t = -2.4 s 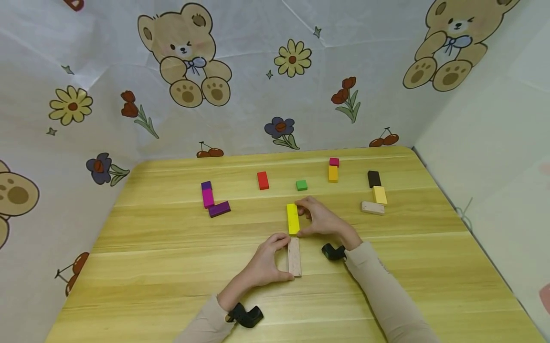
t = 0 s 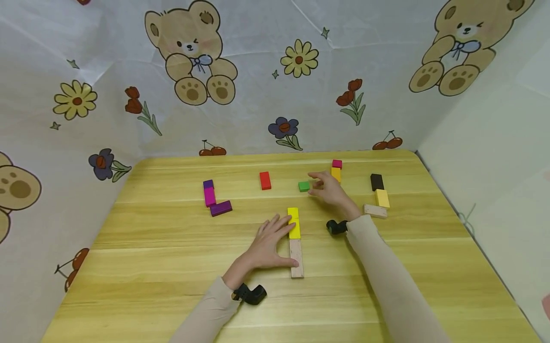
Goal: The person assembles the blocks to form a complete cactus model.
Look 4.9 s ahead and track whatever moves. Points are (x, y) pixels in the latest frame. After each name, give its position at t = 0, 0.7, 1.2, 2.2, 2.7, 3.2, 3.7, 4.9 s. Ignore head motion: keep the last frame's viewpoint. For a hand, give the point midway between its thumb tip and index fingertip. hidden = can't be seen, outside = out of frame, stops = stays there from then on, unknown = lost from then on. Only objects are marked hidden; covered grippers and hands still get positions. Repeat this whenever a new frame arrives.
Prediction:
small green cube: (303, 186) (303, 186) (301, 189) (292, 202) stops
right hand: (313, 183) (310, 184) (308, 188) (298, 202) (298, 203) (304, 202) (351, 203) (387, 213)

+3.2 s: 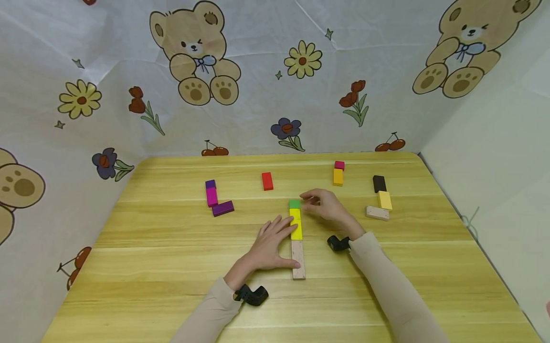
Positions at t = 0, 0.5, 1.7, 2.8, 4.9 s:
short natural wood block: (377, 212) hidden (378, 213) (362, 213) (312, 218)
right hand: (306, 202) (353, 205) (390, 215) (374, 215) (322, 221)

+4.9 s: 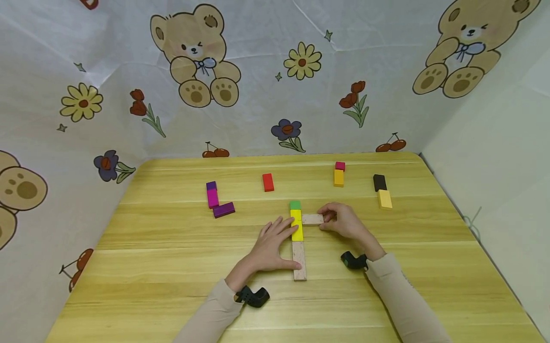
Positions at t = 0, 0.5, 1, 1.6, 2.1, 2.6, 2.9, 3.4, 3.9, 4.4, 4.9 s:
pale yellow block: (385, 199) (385, 199) (385, 199) (384, 200) (381, 200) (367, 198) (352, 197) (328, 199) (318, 201) stops
right hand: (323, 221) (352, 212) (390, 197) (390, 201) (388, 202) (374, 198) (359, 197) (336, 199) (325, 202) stops

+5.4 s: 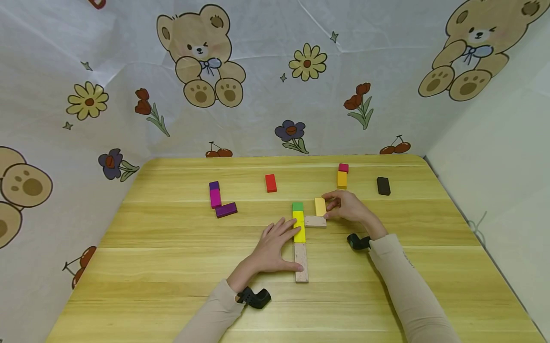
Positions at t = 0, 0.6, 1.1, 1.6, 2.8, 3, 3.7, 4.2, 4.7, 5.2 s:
black block: (383, 186) (383, 186) (383, 186) (383, 186) (379, 185) (373, 182) (331, 182) (321, 186) stops
right hand: (327, 207) (335, 202) (379, 181) (392, 184) (386, 185) (380, 182) (339, 182) (328, 186) stops

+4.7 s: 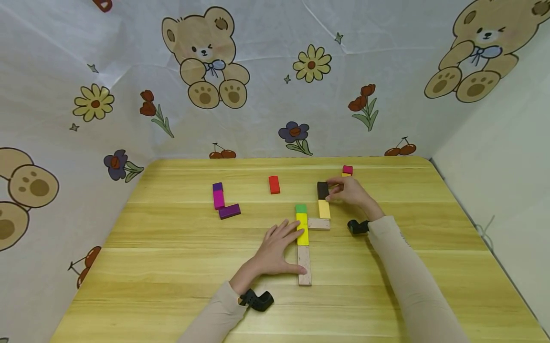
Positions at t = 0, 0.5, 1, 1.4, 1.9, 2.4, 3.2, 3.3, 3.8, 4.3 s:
right hand: (330, 190) (330, 191) (330, 190) (332, 195) (328, 209) (326, 211) unknown

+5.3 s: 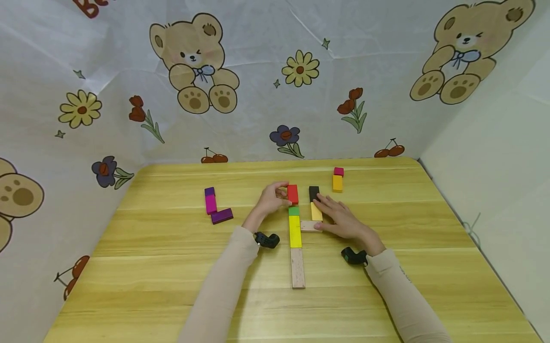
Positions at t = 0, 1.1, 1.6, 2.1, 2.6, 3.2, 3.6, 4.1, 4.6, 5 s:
left hand: (293, 193) (294, 197) (294, 197) (298, 208) (301, 239) (302, 248) unknown

